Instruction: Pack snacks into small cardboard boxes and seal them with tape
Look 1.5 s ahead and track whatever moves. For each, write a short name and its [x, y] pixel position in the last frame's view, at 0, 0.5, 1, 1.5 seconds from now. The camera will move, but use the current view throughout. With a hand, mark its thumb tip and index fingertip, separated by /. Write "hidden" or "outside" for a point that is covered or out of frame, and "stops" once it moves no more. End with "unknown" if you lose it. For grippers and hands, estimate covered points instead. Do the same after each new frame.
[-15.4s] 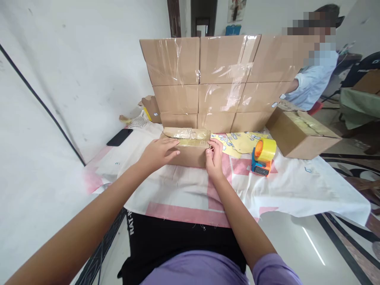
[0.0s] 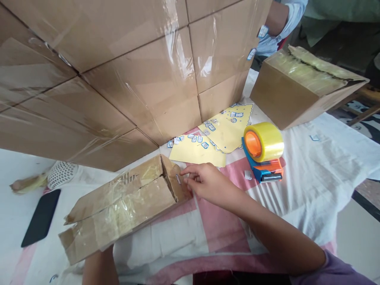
small taped cardboard box: [123, 209] [126, 210] [159, 189] outside
right hand: [187, 181]/[178, 182] [187, 207]/[179, 150] [214, 232]/[245, 156] unknown

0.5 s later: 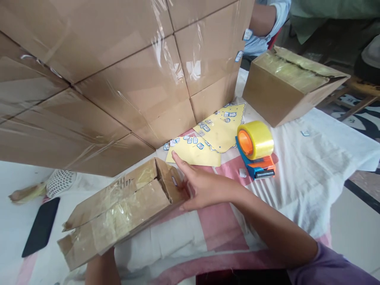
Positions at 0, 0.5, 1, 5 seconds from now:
small taped cardboard box: [122, 212] [163, 162] [362, 132] [270, 94]
right hand: [183, 206]/[173, 151] [209, 229]/[235, 153] unknown

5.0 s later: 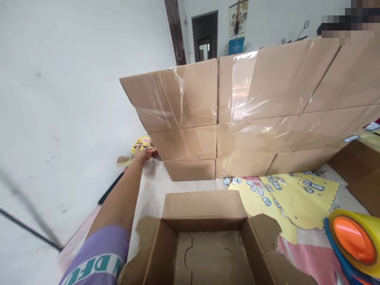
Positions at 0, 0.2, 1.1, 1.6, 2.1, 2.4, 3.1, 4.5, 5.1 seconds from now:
small cardboard box with flaps: [211, 241] [211, 241] [211, 241] [213, 246] [198, 260] [198, 257] [205, 259] [210, 266] [209, 265]
yellow snack box: hidden hidden [80, 169] [108, 246] [178, 237] [184, 222] [194, 242] [223, 265] [222, 261]

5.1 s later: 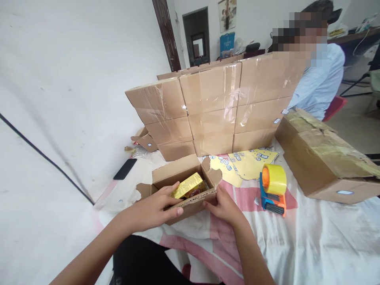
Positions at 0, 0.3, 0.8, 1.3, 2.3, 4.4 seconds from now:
small cardboard box with flaps: [181, 192] [182, 193] [183, 193] [179, 196] [175, 186] [180, 177]
yellow snack box: [186, 187] [186, 189] [186, 183] [186, 183] [181, 175] hidden
left hand: [185, 209]/[185, 208] [184, 204]/[176, 214] [183, 192]/[177, 202] [181, 191]/[183, 189] [156, 185]/[157, 179] [194, 189]/[188, 175]
right hand: [206, 202]/[204, 184] [208, 203]/[204, 188] [207, 204]/[205, 181] [206, 205]/[205, 180] [211, 183]/[207, 168] [256, 163]/[269, 162]

